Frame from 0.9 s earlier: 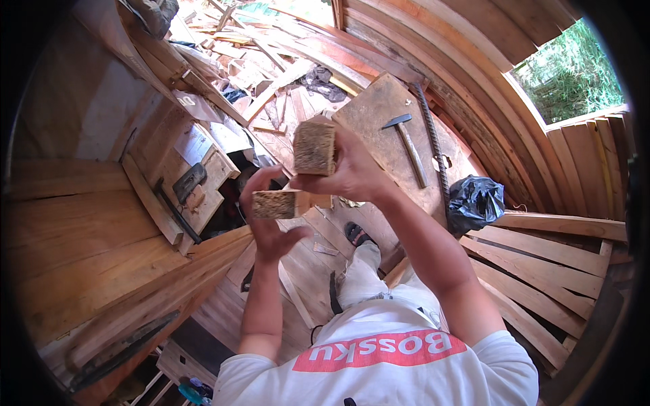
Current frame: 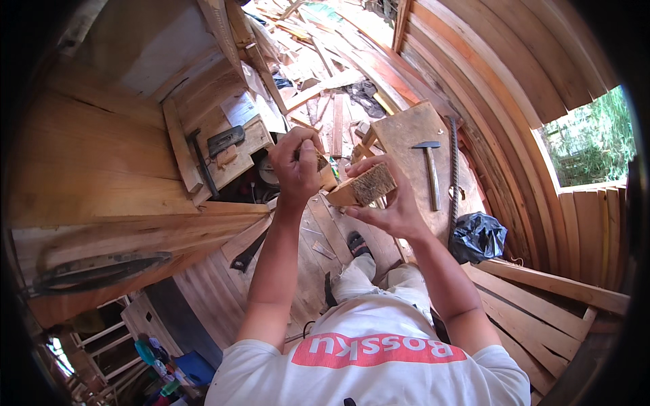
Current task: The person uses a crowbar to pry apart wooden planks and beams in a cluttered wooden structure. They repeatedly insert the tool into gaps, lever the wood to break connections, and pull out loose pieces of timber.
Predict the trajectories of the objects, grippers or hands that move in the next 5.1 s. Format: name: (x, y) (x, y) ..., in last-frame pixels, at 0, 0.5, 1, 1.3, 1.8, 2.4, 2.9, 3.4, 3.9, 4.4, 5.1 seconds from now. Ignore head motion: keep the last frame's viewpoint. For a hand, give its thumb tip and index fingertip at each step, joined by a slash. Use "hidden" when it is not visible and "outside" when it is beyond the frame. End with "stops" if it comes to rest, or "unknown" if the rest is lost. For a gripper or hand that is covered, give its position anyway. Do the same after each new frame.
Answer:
long wooden beam: (325, 175) (302, 176) (317, 172) (320, 178) (370, 199) (372, 222) (377, 227) (387, 240) (392, 238) (366, 202) (319, 161)
short wooden beam with nails: (355, 189) (329, 195) (318, 201) (339, 219) (398, 241) (402, 262) (405, 271) (391, 275) (388, 270) (395, 226) (368, 202)
left hand: (305, 141)/(314, 143) (308, 146)/(297, 159) (260, 124)/(256, 138) (270, 133)/(263, 147) (379, 176)/(366, 185) (392, 301)/(395, 290) (398, 309)/(404, 300) (391, 315)/(392, 312) (380, 305)/(381, 303) (346, 198)/(344, 196) (285, 121)/(277, 127)
right hand: (345, 205)/(359, 168) (321, 217)/(323, 181) (303, 232)/(303, 196) (333, 263)/(336, 235) (416, 281)/(425, 255) (442, 298)/(444, 283) (438, 306)/(444, 284) (421, 306)/(429, 285) (417, 300)/(423, 282) (420, 252)/(419, 226) (403, 250)/(401, 224)

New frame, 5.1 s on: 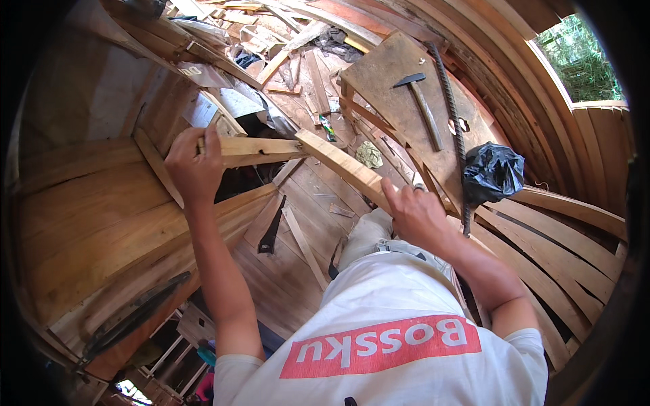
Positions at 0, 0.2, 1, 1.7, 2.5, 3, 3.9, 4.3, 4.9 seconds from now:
long wooden beam: (269, 150) (296, 151) (286, 151) (274, 146) (238, 124) (236, 117) (254, 17) outside (377, 13)
short wooden beam with nails: (348, 168) (375, 170) (360, 189) (345, 183) (302, 155) (334, 156) (404, 159) (421, 165) (420, 155)
left hand: (215, 126)/(211, 135) (267, 127)/(261, 135) (240, 110)/(241, 130) (207, 104)/(211, 121) (159, 66)/(162, 78) (166, 62)/(165, 67) outside (478, 14)/outside (371, 81)/(368, 69)
right hand: (402, 213)/(393, 183) (425, 208)/(428, 177) (401, 231)/(403, 204) (388, 224)/(390, 197) (345, 179)/(343, 158) (363, 193)/(367, 169) (405, 216)/(419, 198) (410, 222)/(427, 206) (436, 219)/(456, 197)

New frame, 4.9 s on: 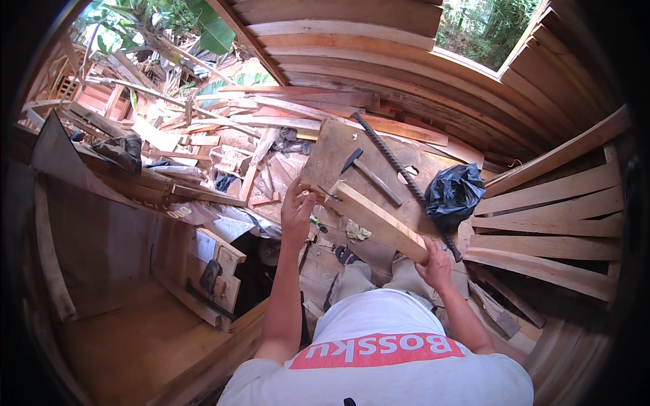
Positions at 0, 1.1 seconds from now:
short wooden beam with nails: (381, 222) (383, 236)
left hand: (309, 195)/(306, 184) (308, 219)/(314, 214)
right hand: (418, 264)/(425, 239) (431, 257)/(437, 236)

